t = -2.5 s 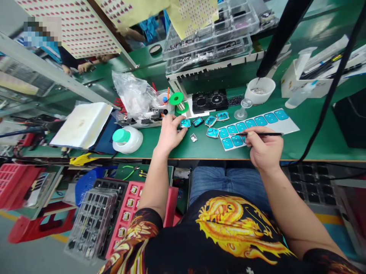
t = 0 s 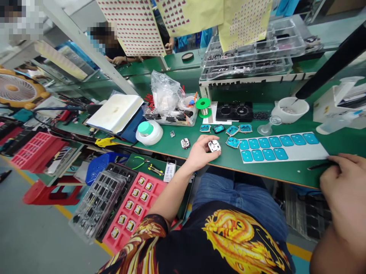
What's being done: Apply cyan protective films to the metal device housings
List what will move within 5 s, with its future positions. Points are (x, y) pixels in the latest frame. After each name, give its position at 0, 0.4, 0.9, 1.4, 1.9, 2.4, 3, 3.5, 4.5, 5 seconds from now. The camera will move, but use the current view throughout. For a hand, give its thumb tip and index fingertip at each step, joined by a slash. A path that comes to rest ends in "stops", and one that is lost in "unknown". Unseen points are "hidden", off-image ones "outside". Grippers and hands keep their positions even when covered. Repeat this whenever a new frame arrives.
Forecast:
black tweezers: hidden (328, 164) (352, 163) stops
silver metal device housing: (214, 145) (213, 148) (238, 153) (244, 155) (244, 156) (243, 156) (245, 160) (245, 162) (247, 159) (246, 159)
cyan protective film: (281, 154) (281, 154) (281, 154) (279, 155) (279, 155) (282, 156) (262, 155) (257, 155) (253, 159) (251, 158)
left hand: (221, 153)/(220, 140) (225, 156)/(222, 143) (254, 166)/(247, 148) (252, 166)/(247, 150) (252, 167)/(246, 150) (252, 166)/(247, 150) (255, 164)/(250, 155) (254, 157)/(249, 157) (252, 168)/(251, 153) (250, 167)/(250, 152)

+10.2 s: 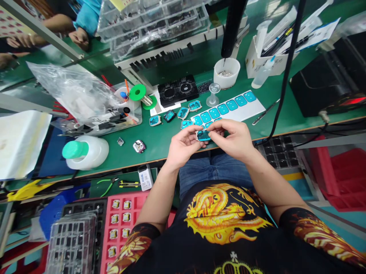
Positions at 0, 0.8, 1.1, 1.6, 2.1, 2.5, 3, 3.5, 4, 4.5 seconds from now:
right hand: (211, 133)/(206, 132) (210, 133)/(206, 132) (210, 133)/(206, 132) (210, 133)/(206, 132) (210, 133)/(206, 132) (210, 133)/(205, 132) (210, 134)/(205, 131) (212, 133)/(214, 131) (209, 134)/(208, 132) (209, 135)/(206, 134)

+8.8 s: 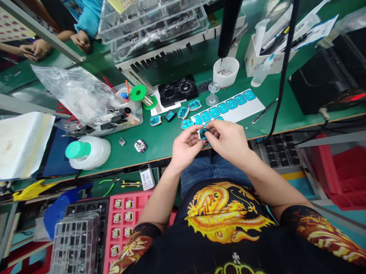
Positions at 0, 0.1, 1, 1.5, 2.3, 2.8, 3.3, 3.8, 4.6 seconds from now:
left hand: (207, 142)/(203, 128) (207, 142)/(203, 128) (205, 140)/(200, 126) (204, 139)/(199, 125) (204, 138)/(195, 124) (204, 138)/(197, 125) stops
right hand: (209, 132)/(206, 130) (209, 131)/(206, 129) (207, 135)/(204, 125) (209, 140)/(205, 131) (207, 137)/(205, 131) (207, 135)/(206, 133) (205, 132)/(207, 126) stops

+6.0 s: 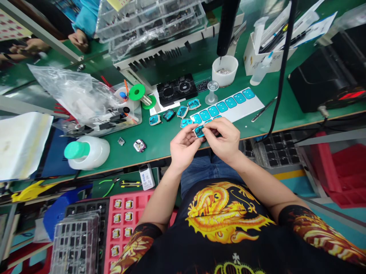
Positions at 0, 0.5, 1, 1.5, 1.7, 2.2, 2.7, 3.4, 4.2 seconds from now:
right hand: (206, 128)/(204, 131) (206, 127)/(204, 130) (206, 127)/(205, 131) (207, 126)/(205, 130) (207, 127)/(205, 130) (206, 127)/(205, 129) (204, 127)/(206, 122) (205, 127)/(204, 127) (206, 132)/(200, 126)

